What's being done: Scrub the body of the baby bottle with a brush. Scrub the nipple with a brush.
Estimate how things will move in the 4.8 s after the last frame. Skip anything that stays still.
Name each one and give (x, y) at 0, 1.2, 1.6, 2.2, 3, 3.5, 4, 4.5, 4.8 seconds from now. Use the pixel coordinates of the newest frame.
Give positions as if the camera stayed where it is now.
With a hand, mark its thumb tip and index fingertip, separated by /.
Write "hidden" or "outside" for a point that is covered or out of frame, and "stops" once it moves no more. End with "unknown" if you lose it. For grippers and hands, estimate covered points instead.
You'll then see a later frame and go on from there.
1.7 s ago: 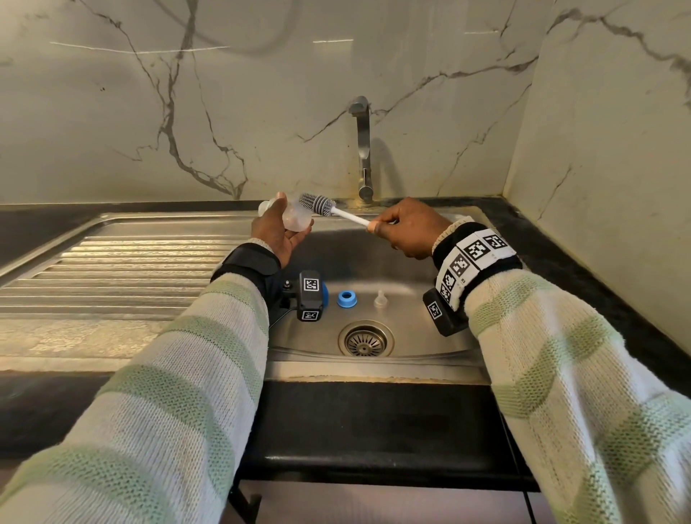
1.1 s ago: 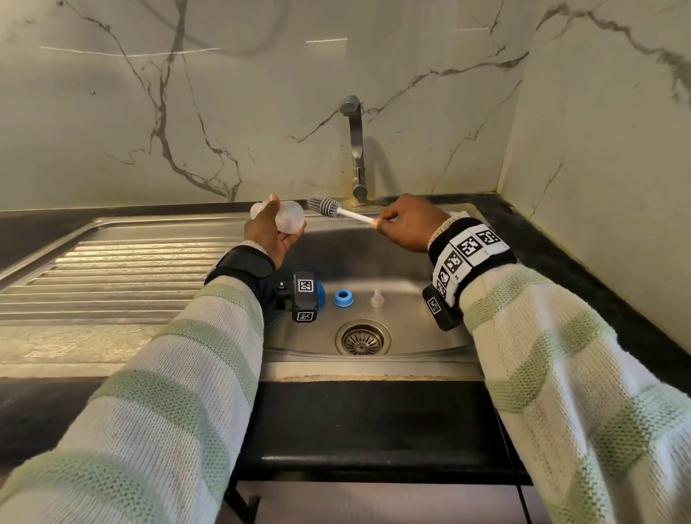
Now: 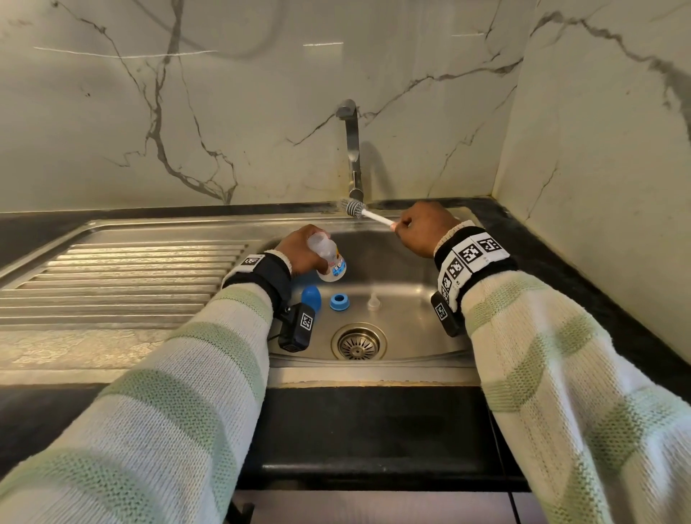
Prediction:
bottle brush with grey bristles: (389, 223) (396, 226) (393, 226) (382, 227) (370, 239) (367, 227) (366, 235) stops
clear printed baby bottle: (327, 256) (408, 287) stops
clear bottle nipple: (374, 303) hidden hidden (320, 237) (296, 235) (300, 227) (296, 232) (296, 225) (297, 226)
left hand: (327, 271)/(323, 241) (404, 292)/(411, 269) (373, 302)/(376, 293) (312, 236)/(320, 228) (302, 230)/(302, 238) (301, 224)/(304, 227) (300, 215)/(303, 229) (297, 213)/(301, 219) (296, 211)/(301, 220)
right hand: (394, 225)/(401, 236) (399, 230)/(408, 239) (398, 229)/(407, 241) (385, 229)/(394, 242) (374, 245)/(376, 242) (373, 228)/(372, 232) (372, 243)/(377, 240) (375, 238)/(375, 246) (369, 240)/(375, 247)

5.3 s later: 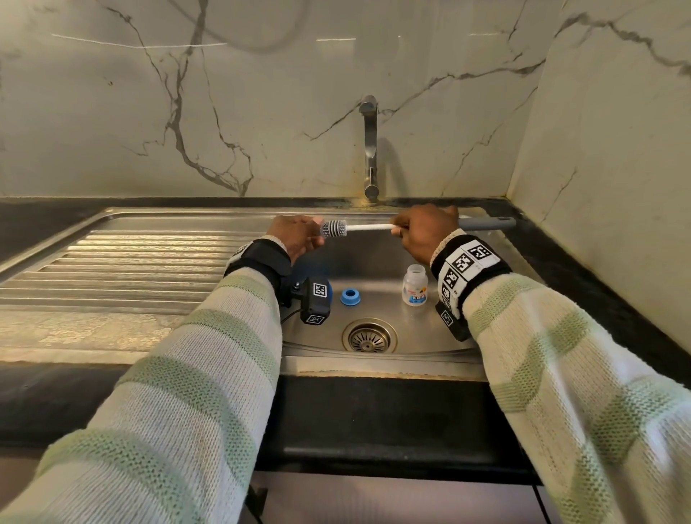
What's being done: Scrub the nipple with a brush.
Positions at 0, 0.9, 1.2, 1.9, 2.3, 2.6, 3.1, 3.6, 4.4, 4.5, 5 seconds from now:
bottle brush with grey bristles: (387, 226) (385, 225) (382, 227) (383, 223) (387, 236) (381, 224) (386, 228) (393, 213) (378, 228) stops
clear bottle nipple: (320, 228) (316, 224) (316, 213) (320, 213) (325, 210) (317, 211) (307, 216) (323, 218) (317, 217) stops
left hand: (320, 224)/(321, 228) (317, 209)/(320, 219) (316, 200)/(320, 207) (317, 205)/(320, 204) (331, 206)/(333, 204) (323, 208)/(322, 200) (293, 207)/(307, 205) (319, 217)/(328, 210) (319, 223)/(317, 216) stops
right hand: (401, 229)/(395, 231) (393, 232)/(389, 231) (396, 234)/(399, 242) (396, 229)/(399, 240) (398, 232)/(394, 253) (385, 227)/(385, 231) (390, 228)/(392, 234) (398, 216)/(401, 227) (384, 229)/(388, 241) stops

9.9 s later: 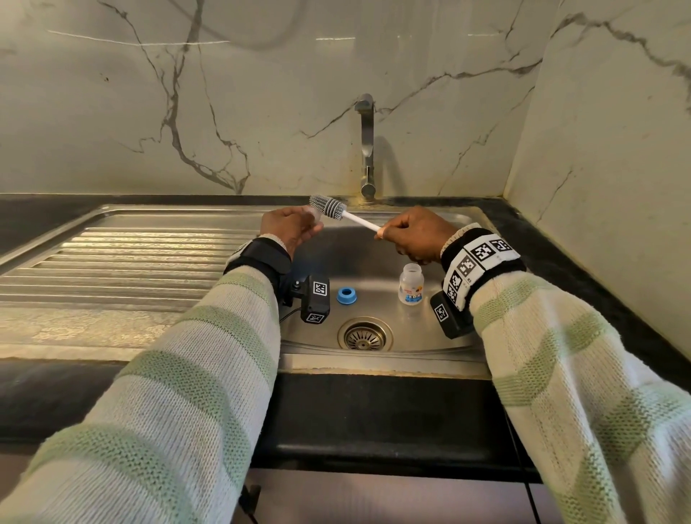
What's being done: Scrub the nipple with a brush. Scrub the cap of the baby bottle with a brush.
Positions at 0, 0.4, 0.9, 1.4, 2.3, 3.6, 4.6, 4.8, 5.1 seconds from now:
bottle brush with grey bristles: (375, 228) (371, 230) (375, 228) (372, 231) (396, 219) (383, 227) (387, 223) (381, 224) (369, 228)
clear bottle nipple: (313, 214) (311, 216) (311, 215) (311, 216) (317, 221) (391, 292) (384, 296) stops
blue bottle screw ring cap: (347, 295) (347, 295) (347, 295) (347, 295) (347, 295) hidden (345, 235) (312, 219) (302, 214)
left hand: (314, 219)/(312, 215) (312, 222)/(313, 216) (314, 224)/(316, 219) (313, 221)/(312, 211) (315, 219)/(320, 218) (385, 297)/(384, 290) (342, 226)/(346, 232) (307, 216)/(318, 217) (296, 207)/(309, 214)
right hand: (381, 230)/(380, 241) (379, 232)/(376, 242) (382, 233)/(380, 243) (380, 234)/(378, 244) (401, 224)/(406, 241) (388, 231)/(396, 243) (393, 229)/(401, 244) (384, 227)/(385, 237) (373, 231)/(369, 230)

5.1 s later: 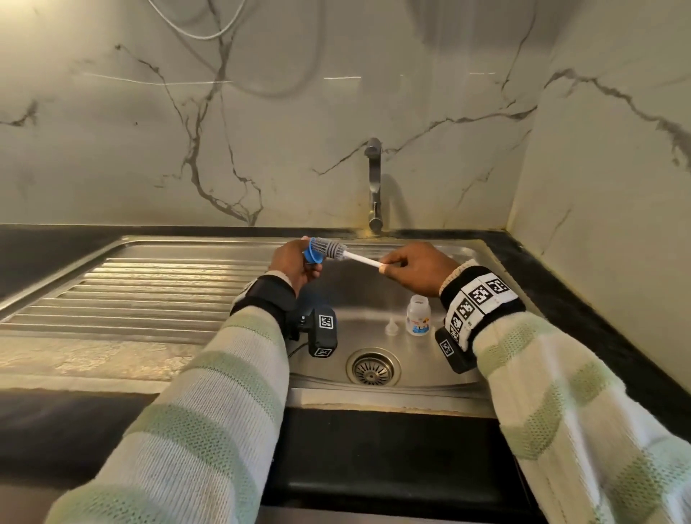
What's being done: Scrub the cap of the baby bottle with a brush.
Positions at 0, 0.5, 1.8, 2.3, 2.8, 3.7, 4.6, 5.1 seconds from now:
bottle brush with grey bristles: (377, 264) (380, 267) (375, 264) (379, 278) (372, 261) (376, 264) (369, 268) (370, 268)
blue bottle screw ring cap: (313, 252) (323, 259) (321, 254) (322, 265) (315, 256) (322, 252) (318, 257) (321, 258)
left hand: (306, 242)/(318, 249) (317, 247)/(325, 257) (316, 240)/(326, 249) (320, 249)/(330, 257) (309, 242)/(319, 251) (311, 245)/(326, 243) (308, 245)/(322, 250) (314, 250)/(329, 251)

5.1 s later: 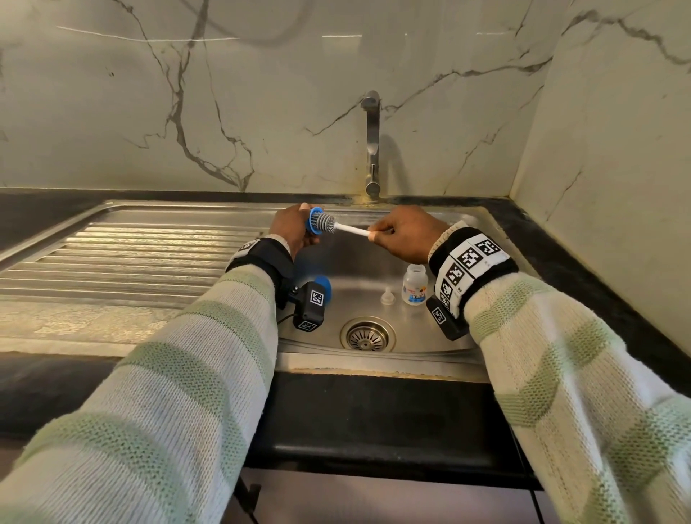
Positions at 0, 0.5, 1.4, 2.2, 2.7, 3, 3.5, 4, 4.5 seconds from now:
bottle brush with grey bristles: (366, 232) (378, 230) (362, 230) (368, 230) (368, 231) (371, 222) (367, 227) (379, 219) (376, 226)
left hand: (308, 213)/(323, 215) (308, 215)/(321, 218) (295, 219)/(315, 215) (294, 216)/(307, 210) (296, 216)/(310, 212) (297, 209)/(316, 213) (303, 213)/(324, 214) (308, 211)/(316, 214) (314, 219)/(316, 209)
right hand: (370, 233)/(368, 236) (382, 230)/(384, 237) (367, 230)/(368, 241) (372, 231)/(371, 239) (374, 231)/(373, 240) (375, 224)/(377, 239) (372, 226)/(372, 238) (383, 219)/(383, 232) (380, 227)/(380, 233)

